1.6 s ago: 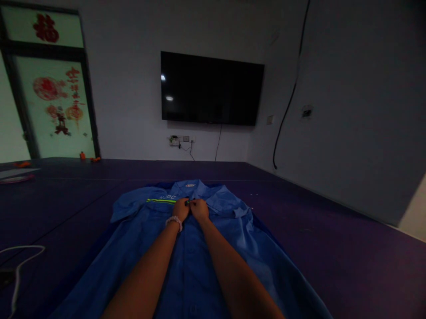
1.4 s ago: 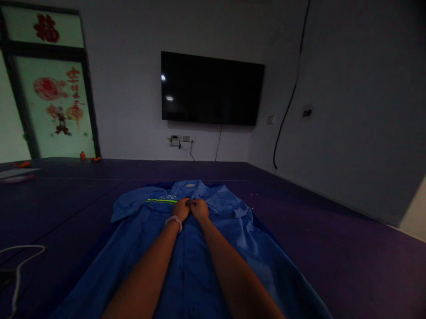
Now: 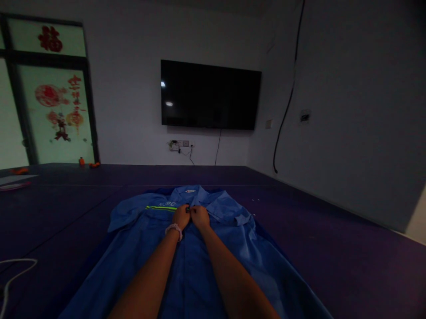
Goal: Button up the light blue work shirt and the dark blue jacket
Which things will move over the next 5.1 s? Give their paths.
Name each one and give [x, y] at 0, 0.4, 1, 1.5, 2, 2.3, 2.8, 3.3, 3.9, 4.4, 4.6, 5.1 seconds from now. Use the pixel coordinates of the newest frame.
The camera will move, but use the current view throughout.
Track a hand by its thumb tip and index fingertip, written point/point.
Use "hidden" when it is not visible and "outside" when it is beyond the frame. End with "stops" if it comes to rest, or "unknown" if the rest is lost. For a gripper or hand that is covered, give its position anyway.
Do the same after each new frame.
left hand: [188, 211]/[190, 206] [189, 211]/[191, 206] [189, 211]/[191, 206] [190, 211]/[191, 206] [189, 210]/[191, 206] [190, 211]/[193, 205] [190, 209]/[190, 201] [189, 209]/[191, 202] [183, 211]/[188, 206] [194, 212]/[190, 222] [192, 225]/[189, 228] [186, 229]/[187, 231]
right hand: [192, 212]/[188, 213] [192, 211]/[189, 213] [192, 211]/[189, 213] [192, 211]/[189, 214] [192, 211]/[189, 213] [192, 211]/[188, 213] [192, 207]/[189, 212] [195, 207]/[193, 212] [199, 206]/[196, 208] [197, 209]/[193, 211] [196, 213]/[192, 207] [192, 232]/[190, 233]

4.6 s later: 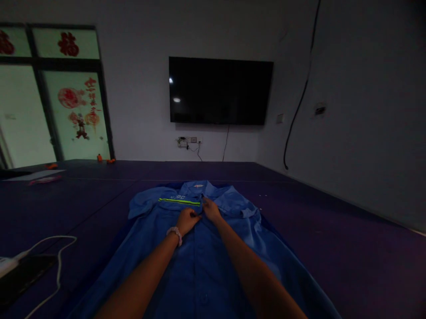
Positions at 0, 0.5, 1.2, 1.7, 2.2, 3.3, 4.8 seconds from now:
right hand: [204, 206]/[200, 201] [201, 223]/[199, 223] stops

